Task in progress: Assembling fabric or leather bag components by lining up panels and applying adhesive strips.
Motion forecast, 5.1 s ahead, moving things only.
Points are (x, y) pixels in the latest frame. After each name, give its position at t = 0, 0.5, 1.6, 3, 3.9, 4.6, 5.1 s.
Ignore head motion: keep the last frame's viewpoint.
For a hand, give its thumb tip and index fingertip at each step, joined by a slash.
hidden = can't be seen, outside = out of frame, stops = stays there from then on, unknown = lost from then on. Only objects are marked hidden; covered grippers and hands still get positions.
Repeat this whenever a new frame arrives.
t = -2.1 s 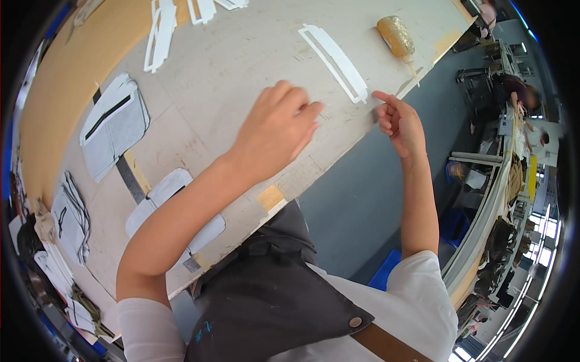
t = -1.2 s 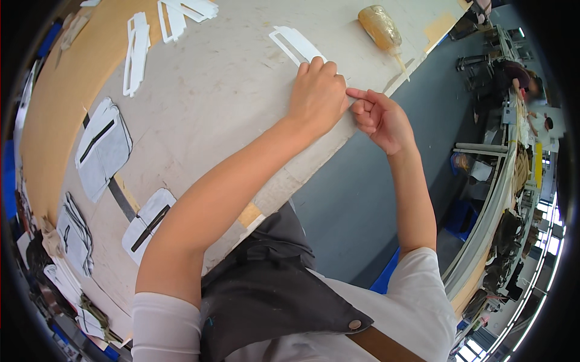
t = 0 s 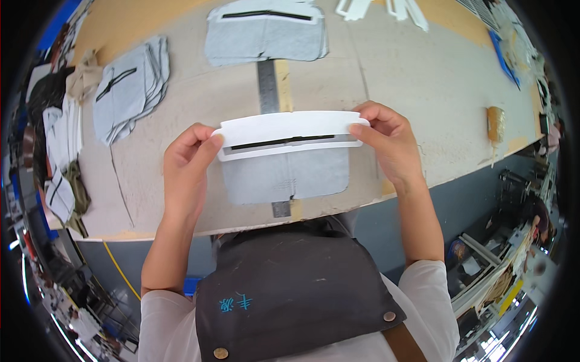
left hand: (215, 134)/(215, 139) (229, 140)/(224, 142) (232, 137)/(225, 142) (227, 140)/(220, 143) (228, 141)/(221, 143) (220, 145)/(217, 137) (227, 171)/(227, 158)
right hand: (350, 125)/(353, 123) (349, 126)/(351, 130) (348, 119)/(352, 124) (347, 124)/(353, 126) (357, 138)/(354, 126) (361, 162)/(355, 141) (364, 152)/(354, 134)

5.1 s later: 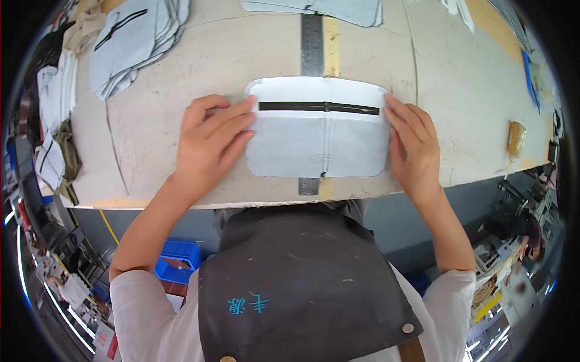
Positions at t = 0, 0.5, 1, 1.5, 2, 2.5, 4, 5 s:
left hand: (244, 134)/(247, 118) (332, 127)/(337, 115) (334, 126)/(335, 117) (297, 123)/(297, 114) (272, 123)/(269, 117) (302, 143)/(311, 117) (257, 95)/(261, 87) (311, 95)/(317, 86)
right hand: (396, 135)/(391, 114) (368, 131)/(369, 114) (367, 135)/(364, 121) (370, 138)/(369, 118) (347, 144)/(334, 123) (341, 147)/(329, 115) (394, 110)/(389, 90) (330, 86)/(337, 76)

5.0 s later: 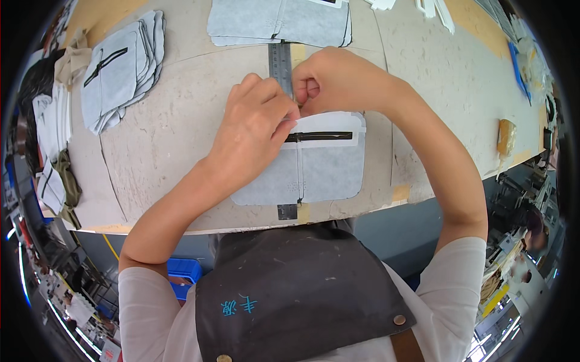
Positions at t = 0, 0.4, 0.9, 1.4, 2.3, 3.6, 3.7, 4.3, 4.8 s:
white slotted reinforcement strip: (302, 125) (311, 138) (303, 121) stops
left hand: (285, 122)/(289, 114) (303, 135)/(292, 128) (304, 103)/(281, 104) (302, 101)/(281, 103) (302, 101)/(284, 103) (295, 170)/(301, 118) (299, 174)/(300, 120) (247, 178)/(244, 129) (227, 178)/(233, 143)
right hand: (304, 111)/(311, 100) (316, 92)/(320, 84) (345, 151)/(338, 135) (342, 150)/(337, 135) (333, 150)/(319, 123) (321, 153)/(303, 122) (317, 153)/(307, 118) (344, 160)/(343, 118) (365, 161)/(356, 135)

